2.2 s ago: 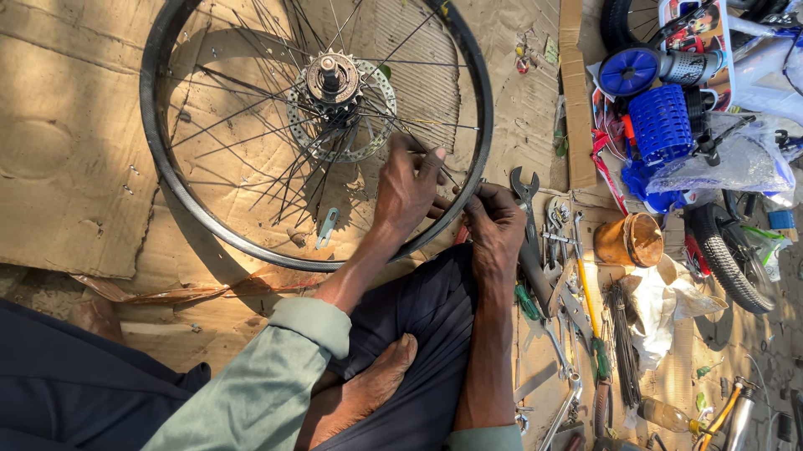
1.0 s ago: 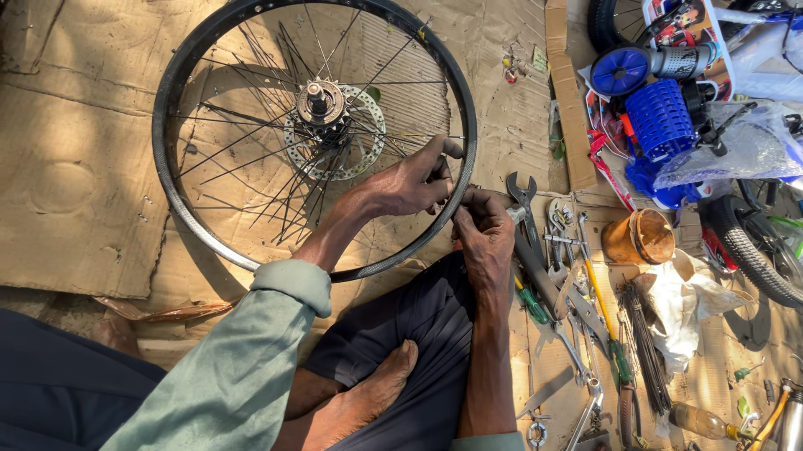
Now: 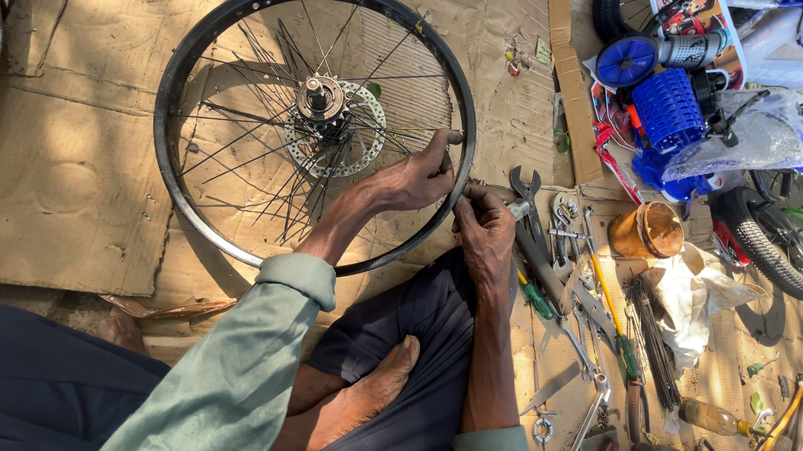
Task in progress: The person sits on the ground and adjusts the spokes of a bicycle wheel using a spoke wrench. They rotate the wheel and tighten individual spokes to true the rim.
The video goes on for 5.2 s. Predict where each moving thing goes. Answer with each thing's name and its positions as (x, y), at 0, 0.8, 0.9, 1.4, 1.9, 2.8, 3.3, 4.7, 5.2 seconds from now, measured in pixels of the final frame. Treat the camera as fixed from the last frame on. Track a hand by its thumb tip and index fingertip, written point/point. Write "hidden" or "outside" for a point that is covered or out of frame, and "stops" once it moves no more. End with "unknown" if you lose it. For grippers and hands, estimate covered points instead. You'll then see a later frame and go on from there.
black-rimmed bicycle wheel with disc rotor: (315, 127) (315, 130) (315, 130) (318, 126) (334, 132) (330, 137) (341, 130) (323, 137) (328, 131)
left hand: (449, 176)/(453, 141) (453, 170)/(455, 133) (451, 175)/(454, 137) (447, 175)/(452, 140) (327, 144)/(303, 110) (319, 83)/(317, 69) (296, 95)/(309, 72) (353, 148)/(348, 148) (386, 194)/(388, 175)
right hand: (457, 198)/(460, 190) (454, 200)/(457, 190) (455, 197)/(454, 189) (463, 191)/(462, 181) (437, 207)/(435, 220) (391, 251)/(393, 257) (429, 217)/(430, 222) (462, 170)/(446, 175) (473, 166)/(455, 166)

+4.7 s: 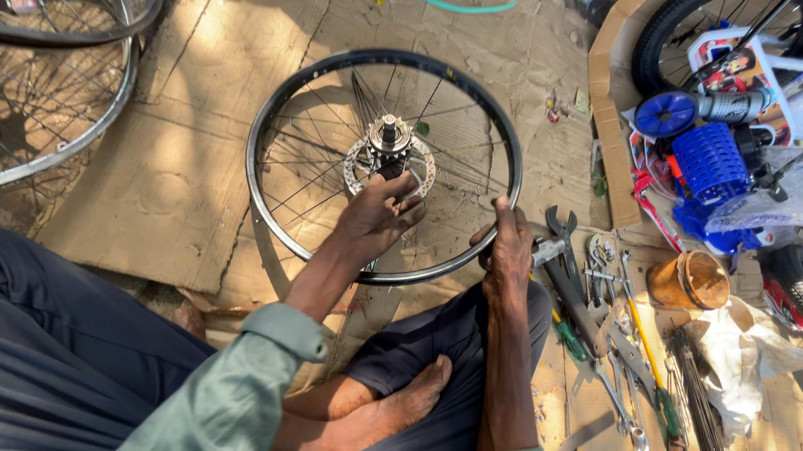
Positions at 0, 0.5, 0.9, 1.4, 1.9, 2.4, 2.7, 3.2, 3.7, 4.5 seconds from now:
left hand: (409, 175)/(404, 176) (435, 218)/(438, 201) (424, 216)/(430, 188) (432, 226)/(421, 198) (492, 226)/(494, 222) (492, 217)/(495, 204) (492, 219)/(497, 207) (492, 218)/(497, 204) (494, 219)/(494, 209) (510, 211)/(506, 185)
right hand: (507, 197)/(492, 202) (517, 194)/(501, 195) (521, 192)/(503, 199) (537, 199)/(507, 202) (538, 202)/(510, 208) (536, 242)/(538, 232) (525, 239)/(525, 233) (511, 239)/(520, 232) (510, 235)/(515, 230) (512, 234)/(513, 229)

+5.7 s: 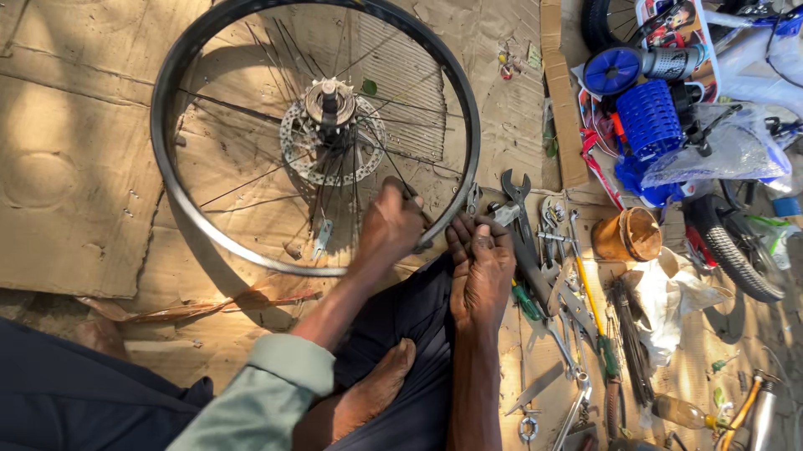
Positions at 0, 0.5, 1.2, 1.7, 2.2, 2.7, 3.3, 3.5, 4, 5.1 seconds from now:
left hand: (413, 206)/(406, 208) (418, 191)/(406, 193) (423, 184)/(414, 190) (424, 186)/(420, 193) (422, 188)/(428, 165) (440, 191)/(447, 167) (440, 192)/(451, 156) (453, 183)/(457, 155) (441, 181)/(449, 150) (288, 115)/(285, 66)
right hand: (482, 225)/(479, 219) (453, 229)/(460, 221) (449, 231)/(456, 231) (445, 233)/(453, 228) (451, 216)/(451, 209) (452, 214)/(451, 204) (448, 212)/(445, 204) (445, 212)/(443, 206) (441, 206)/(441, 201) (459, 175)/(451, 178)

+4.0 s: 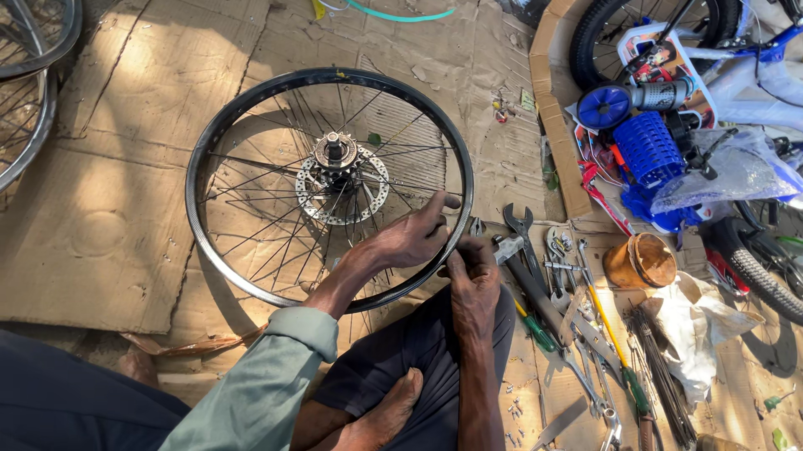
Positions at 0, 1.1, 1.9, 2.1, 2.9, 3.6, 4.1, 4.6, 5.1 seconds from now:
black-rimmed bicycle wheel with disc rotor: (330, 188) (342, 190) (341, 166) (336, 171) (340, 177) (350, 175) (339, 171) stops
left hand: (449, 229)/(454, 201) (316, 183)/(312, 145) (347, 133)/(357, 97) (456, 213)/(447, 191) (436, 254)/(439, 238) (471, 216)/(470, 187) (490, 186)/(491, 176) stops
right hand: (450, 251)/(450, 247) (465, 222)/(461, 226) (463, 227)/(460, 223) (486, 212)/(476, 211) (481, 213)/(469, 222) (481, 217)/(476, 220) (470, 227)/(468, 217) (471, 227)/(461, 230) (470, 229)/(462, 234)

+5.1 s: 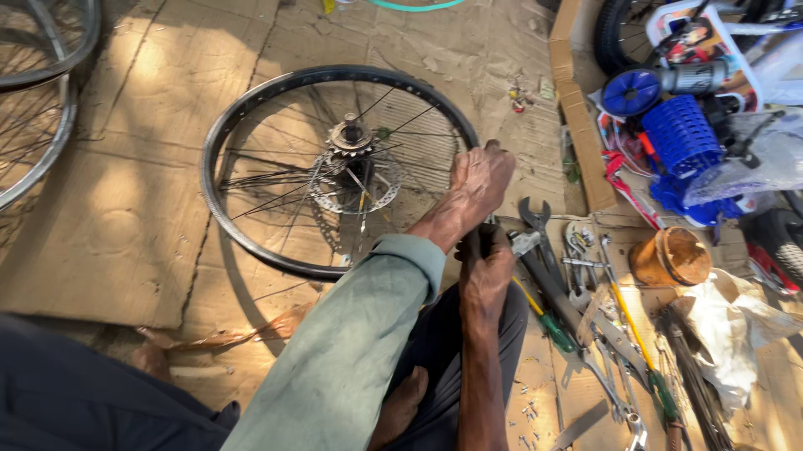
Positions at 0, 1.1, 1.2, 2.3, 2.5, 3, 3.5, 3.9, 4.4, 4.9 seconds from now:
left hand: (490, 183)/(497, 172) (501, 182)/(506, 178) (501, 182)/(504, 180) (467, 257)/(474, 254) (466, 257)/(473, 257) (459, 251)/(468, 243) (461, 249)/(467, 244) (467, 244)/(466, 244) (454, 252)/(468, 243) (418, 289)/(419, 273)
right hand: (471, 227)/(464, 232) (478, 234)/(477, 232) (504, 236)/(509, 232) (487, 199)/(483, 204) (491, 198)/(488, 193) (485, 205)/(485, 199) (486, 206)/(479, 206) (483, 210)/(480, 205) (508, 209)/(511, 200) (499, 191)/(487, 202)

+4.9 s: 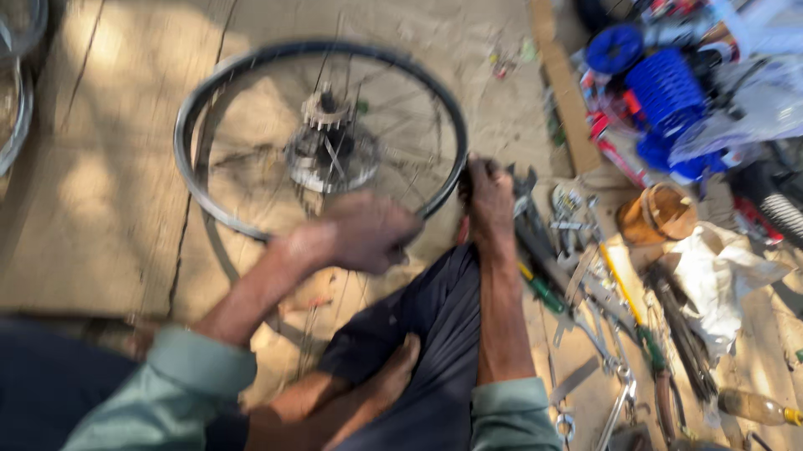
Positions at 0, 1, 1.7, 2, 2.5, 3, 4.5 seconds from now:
left hand: (397, 260)/(397, 243) (442, 188)/(431, 176) (440, 190)/(429, 178) (441, 192)/(431, 177) (444, 192)/(431, 176) (431, 196)/(416, 185) (390, 205)/(373, 201)
right hand: (473, 158)/(462, 170) (459, 169)/(455, 180) (465, 168)/(454, 185) (459, 172)/(461, 172) (452, 176)/(451, 177) (444, 191)/(461, 158) (450, 169)/(444, 161)

